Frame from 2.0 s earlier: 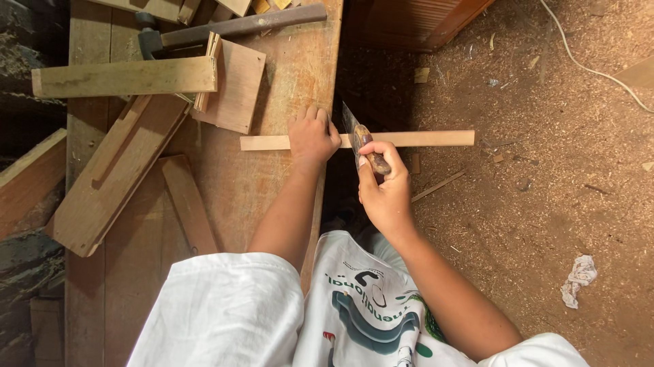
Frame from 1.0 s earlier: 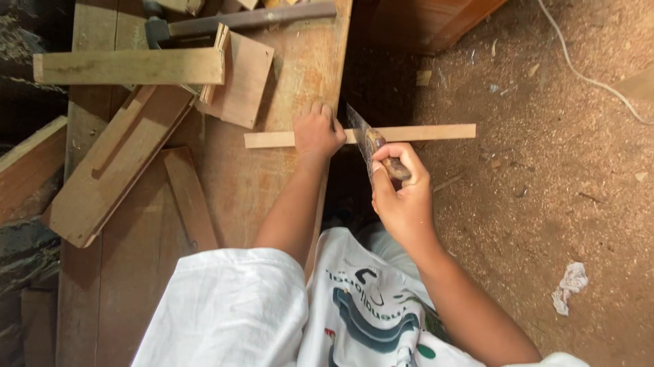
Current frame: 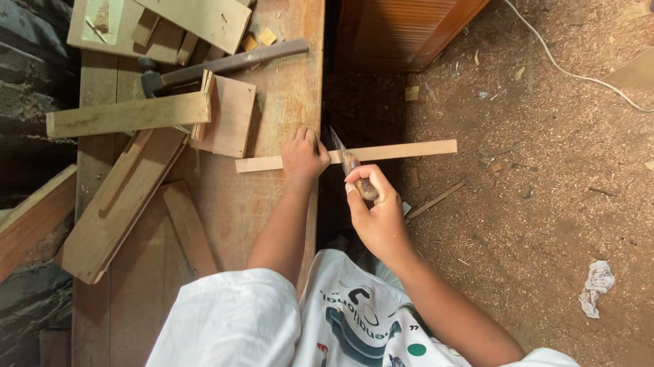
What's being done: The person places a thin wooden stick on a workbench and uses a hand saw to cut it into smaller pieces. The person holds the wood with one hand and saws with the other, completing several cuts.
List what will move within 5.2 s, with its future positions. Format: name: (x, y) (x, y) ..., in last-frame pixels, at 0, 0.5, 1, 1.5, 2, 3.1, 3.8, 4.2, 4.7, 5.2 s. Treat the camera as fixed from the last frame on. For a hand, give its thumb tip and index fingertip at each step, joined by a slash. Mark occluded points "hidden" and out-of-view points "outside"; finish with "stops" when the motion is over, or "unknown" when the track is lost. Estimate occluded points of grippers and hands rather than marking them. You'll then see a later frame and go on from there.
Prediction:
hand saw with wooden handle: (350, 163) (353, 164) (352, 161) (354, 163) (343, 140) (359, 175) (339, 147) (357, 171) (350, 154) (340, 142)
right hand: (348, 185)/(350, 184) (352, 182)/(352, 185) (347, 180)/(347, 184) (347, 183)/(348, 188) (334, 156)/(336, 158) (358, 203)/(359, 207) (328, 164)/(332, 168) (351, 196)/(354, 201) (343, 171)/(346, 173) (327, 156)/(329, 158)

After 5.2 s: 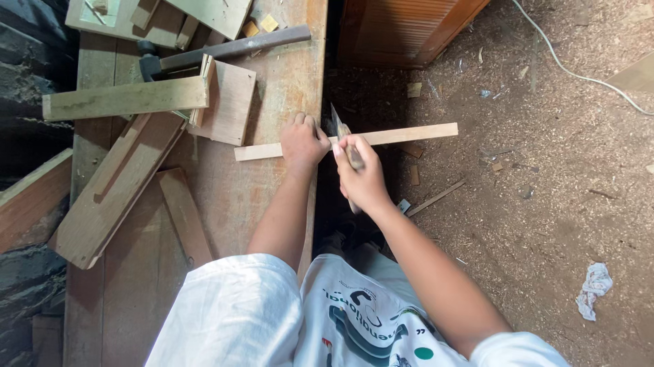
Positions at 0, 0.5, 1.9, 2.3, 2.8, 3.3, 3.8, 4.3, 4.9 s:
hand saw with wooden handle: (344, 133) (369, 171) (365, 182) (338, 133) (357, 174) (362, 190) (339, 137) (345, 150) (360, 172)
right hand: (331, 147)/(333, 149) (366, 207)/(370, 209) (361, 216)/(365, 217) (327, 149)/(331, 152) (350, 204)/(352, 206) (358, 230)/(361, 235) (329, 149)/(333, 150) (335, 171)/(339, 172) (358, 204)/(361, 208)

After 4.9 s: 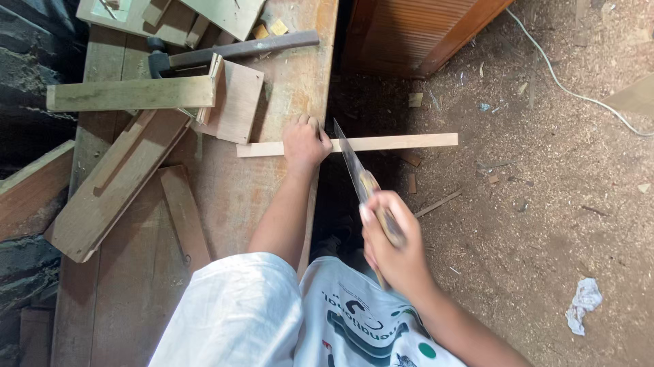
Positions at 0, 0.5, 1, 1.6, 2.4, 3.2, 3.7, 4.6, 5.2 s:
hand saw with wooden handle: (368, 182) (364, 189) (350, 147) (346, 140) (355, 163) (370, 202) (352, 178) (359, 155) (348, 155)
right hand: (364, 215)/(367, 218) (362, 233)/(365, 236) (336, 166)/(339, 170) (329, 148)/(334, 151) (343, 176)/(346, 180) (366, 241)/(370, 243) (345, 204)/(349, 204) (356, 176)/(360, 178) (332, 175)/(338, 175)

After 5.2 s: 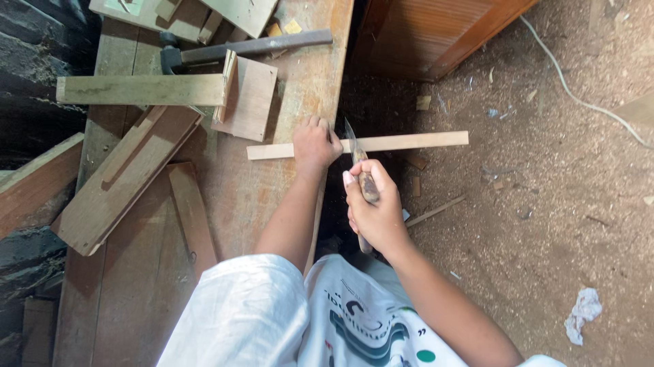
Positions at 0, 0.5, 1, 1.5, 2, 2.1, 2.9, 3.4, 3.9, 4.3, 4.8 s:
hand saw with wooden handle: (360, 157) (367, 160) (372, 159) (360, 143) (357, 138) (356, 141) (357, 142) (373, 166) (368, 161) (362, 188) (363, 183)
thin wooden stick: (358, 146) (357, 150) (359, 142) (357, 150) (359, 146) (360, 148) (354, 151) (359, 144) (355, 149) (353, 168) (353, 163)
left hand: (329, 132)/(325, 130) (329, 133)/(326, 132) (328, 132)/(324, 129) (330, 134)/(326, 131) (336, 130)/(331, 128) (340, 135)/(327, 120) (337, 127)/(328, 91) (334, 127)/(329, 90) (337, 126)/(326, 98) (335, 156)/(329, 151) (335, 174)/(331, 158)
right hand: (344, 176)/(349, 177) (361, 176)/(363, 178) (365, 183)/(367, 184) (350, 153)/(352, 154) (352, 157)/(354, 157) (349, 155)/(352, 155) (348, 150)/(349, 149) (359, 181)/(360, 182) (364, 184)/(366, 180) (356, 206)/(359, 206) (357, 202)/(357, 202)

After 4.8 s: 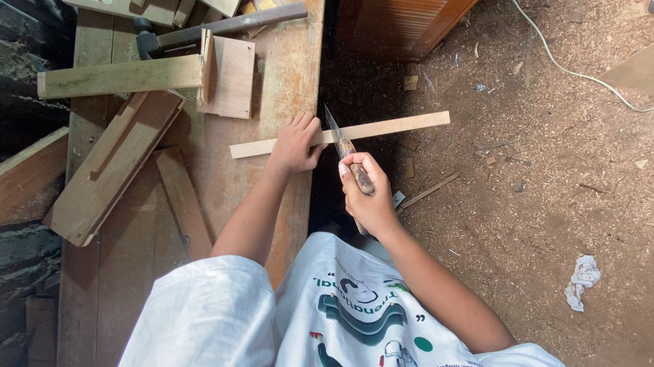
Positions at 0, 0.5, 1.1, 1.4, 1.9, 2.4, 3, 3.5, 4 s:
hand saw with wooden handle: (346, 150) (363, 176) (363, 179) (350, 147) (359, 174) (362, 178) (344, 122) (373, 138) (345, 120)
right hand: (341, 170)/(341, 169) (358, 207)/(359, 208) (357, 216)/(358, 216) (342, 171)/(345, 172) (352, 210)/(354, 209) (355, 208)/(356, 206) (331, 129)/(333, 131) (376, 139)/(375, 141) (347, 115)/(346, 118)

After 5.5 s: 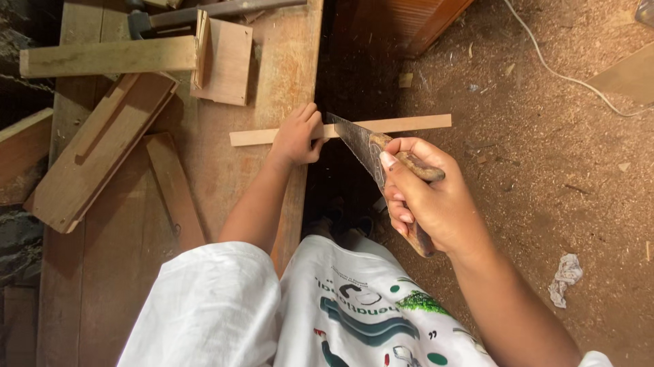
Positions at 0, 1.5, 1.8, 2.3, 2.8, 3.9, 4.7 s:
hand saw with wooden handle: (379, 148) (379, 172) (343, 130) (368, 170) (373, 158) (347, 118) (352, 140)
right hand: (387, 160)/(386, 162) (388, 209)/(388, 203) (331, 142)/(335, 138) (366, 208)/(369, 202) (375, 199)/(377, 191) (333, 117)/(333, 107) (347, 153)/(347, 145)

